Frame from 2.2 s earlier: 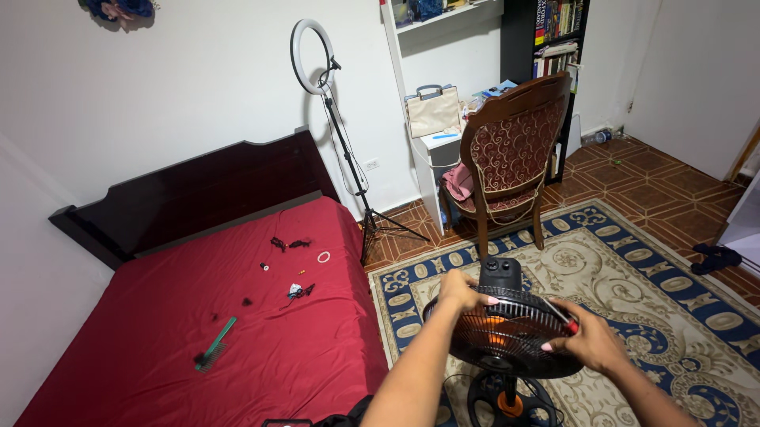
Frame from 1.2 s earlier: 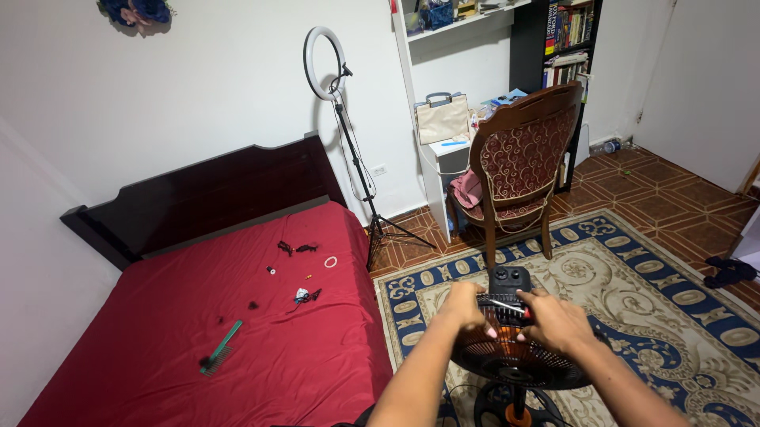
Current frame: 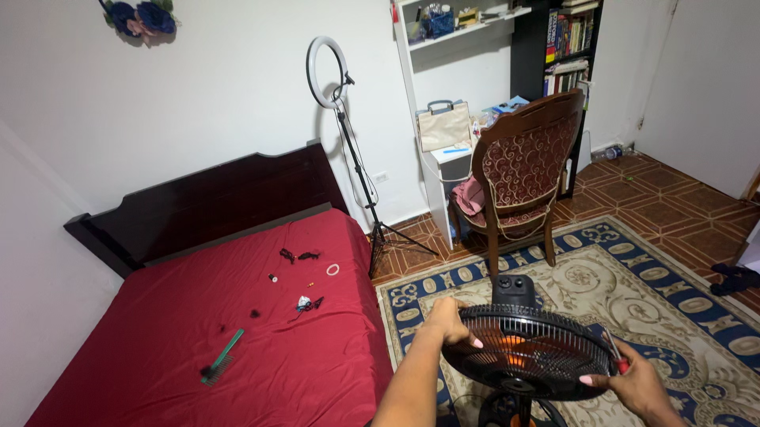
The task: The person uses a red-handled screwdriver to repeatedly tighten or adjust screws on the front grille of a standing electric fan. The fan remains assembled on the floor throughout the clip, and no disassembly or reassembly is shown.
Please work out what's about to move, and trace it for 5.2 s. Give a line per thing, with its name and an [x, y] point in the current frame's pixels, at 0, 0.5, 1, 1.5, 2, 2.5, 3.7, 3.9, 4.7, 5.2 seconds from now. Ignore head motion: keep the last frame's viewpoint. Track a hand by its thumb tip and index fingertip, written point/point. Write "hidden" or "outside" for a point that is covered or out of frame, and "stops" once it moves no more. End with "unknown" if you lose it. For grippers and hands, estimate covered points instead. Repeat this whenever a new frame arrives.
red-handled screwdriver: [621, 363] [612, 364] [598, 344] [575, 330] [579, 333] [585, 336] [566, 352] [564, 351] [558, 346] [557, 345]
left hand: [480, 347]/[465, 307] [474, 350]/[458, 310] [478, 341]/[472, 303] [514, 343]/[509, 302] [505, 338]/[502, 299] [524, 347]/[521, 298] [541, 340]/[541, 299] [540, 340]/[539, 299] [535, 338]/[535, 297] [536, 335]/[536, 296]
right hand: [582, 377]/[608, 342] [569, 361]/[587, 328] [560, 351]/[582, 317] [539, 349]/[567, 309] [547, 355]/[562, 304] [559, 354]/[572, 307] [565, 360]/[559, 357] [563, 359]/[556, 359] [558, 355]/[551, 355] [554, 347]/[548, 353]

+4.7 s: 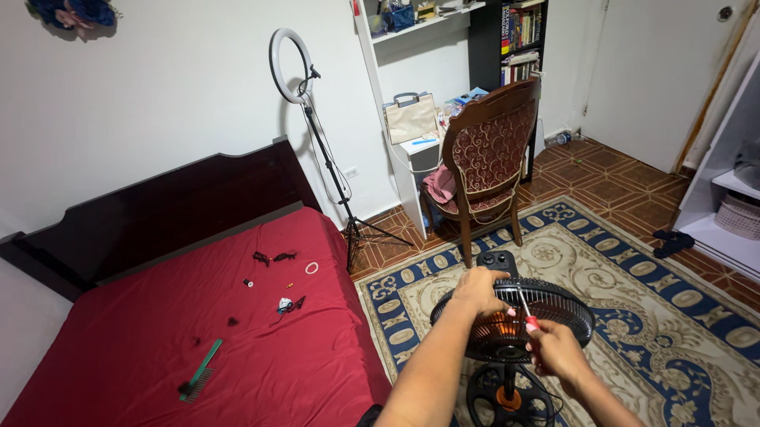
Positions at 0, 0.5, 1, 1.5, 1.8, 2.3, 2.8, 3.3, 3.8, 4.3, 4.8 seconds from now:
right hand: [531, 328]/[525, 329] [527, 321]/[523, 327] [532, 327]/[536, 315] [535, 318]/[529, 330] [533, 321]/[532, 322] [535, 326]/[541, 313] [536, 326]/[534, 324] [533, 330]/[541, 315] [534, 329]/[544, 325] [537, 323]/[535, 330] [534, 325]/[543, 321]

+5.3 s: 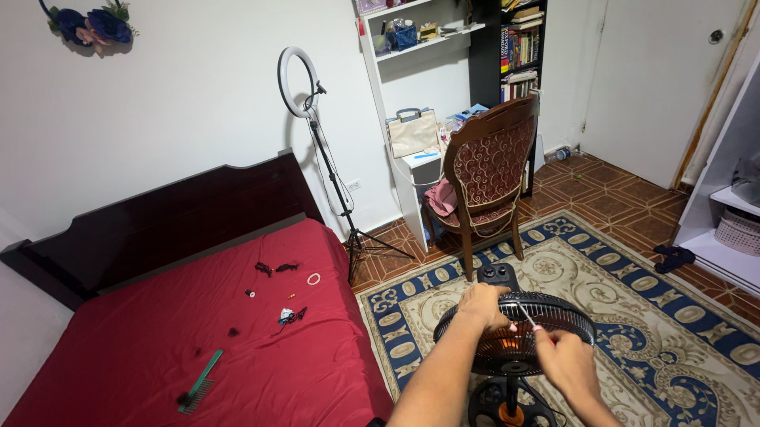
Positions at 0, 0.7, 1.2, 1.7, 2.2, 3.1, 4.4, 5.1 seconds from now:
left hand: [511, 328]/[509, 291] [504, 306]/[516, 292] [509, 303]/[520, 290] [506, 304]/[520, 291] stops
right hand: [540, 327]/[550, 336] [542, 335]/[533, 341] [536, 336]/[542, 340] [546, 333]/[535, 341] stops

